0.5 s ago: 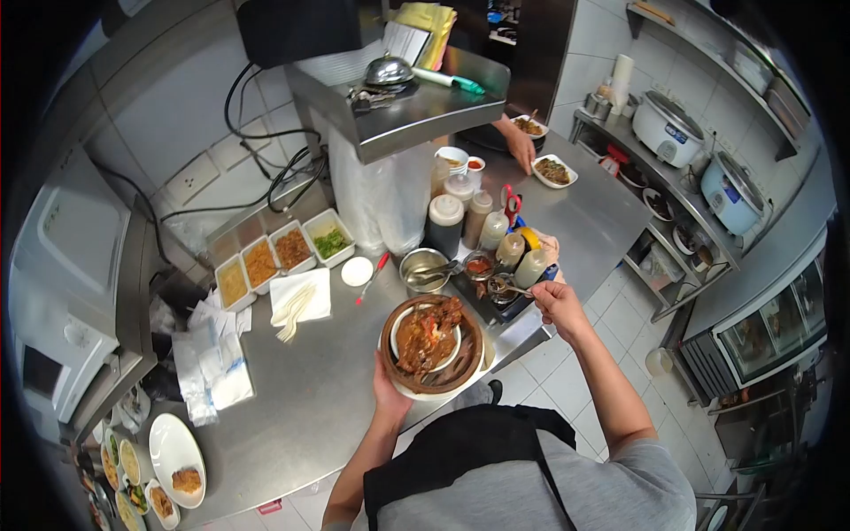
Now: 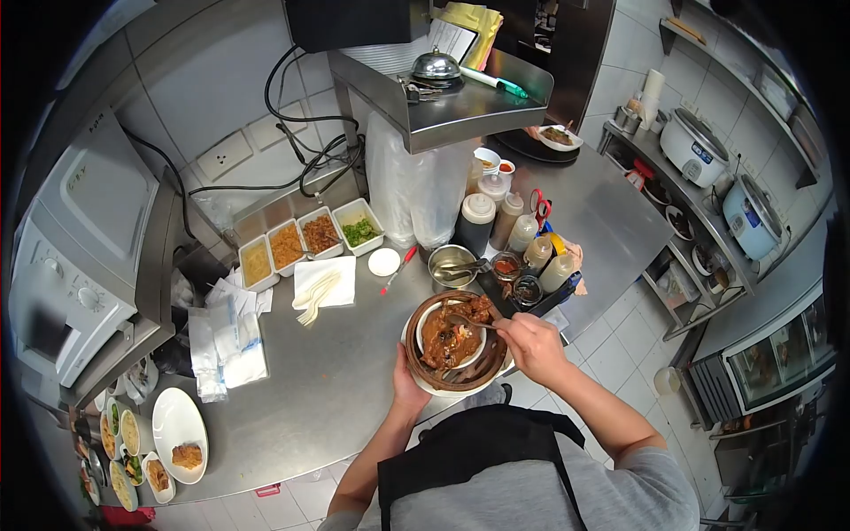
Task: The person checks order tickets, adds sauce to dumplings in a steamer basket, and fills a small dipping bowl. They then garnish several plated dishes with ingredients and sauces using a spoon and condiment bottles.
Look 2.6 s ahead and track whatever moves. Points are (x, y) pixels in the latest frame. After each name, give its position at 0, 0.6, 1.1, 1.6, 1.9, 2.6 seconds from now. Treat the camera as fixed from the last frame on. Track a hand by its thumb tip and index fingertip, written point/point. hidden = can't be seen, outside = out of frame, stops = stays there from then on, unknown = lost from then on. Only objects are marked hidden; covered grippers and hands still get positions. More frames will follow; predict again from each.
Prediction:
bamboo steamer basket of food on a white plate: (454, 341) (438, 341) (398, 357) (377, 355) (378, 352) (373, 367)
small metal condiment spoon: (473, 323) (531, 287) hidden hidden hidden hidden
clear squeeze bottle: (523, 232) (523, 232) (515, 213) (453, 248) (414, 304) (513, 197)
left hand: (400, 342)/(427, 326) (385, 345)/(409, 328) (347, 372)/(369, 350) (328, 376)/(351, 351) (329, 372)/(351, 350) (327, 384)/(348, 359)
right hand: (501, 334)/(500, 328) (538, 287)/(545, 284) (522, 228)/(525, 205) (465, 264)/(447, 229) (425, 306)/(402, 290) (516, 212)/(509, 179)

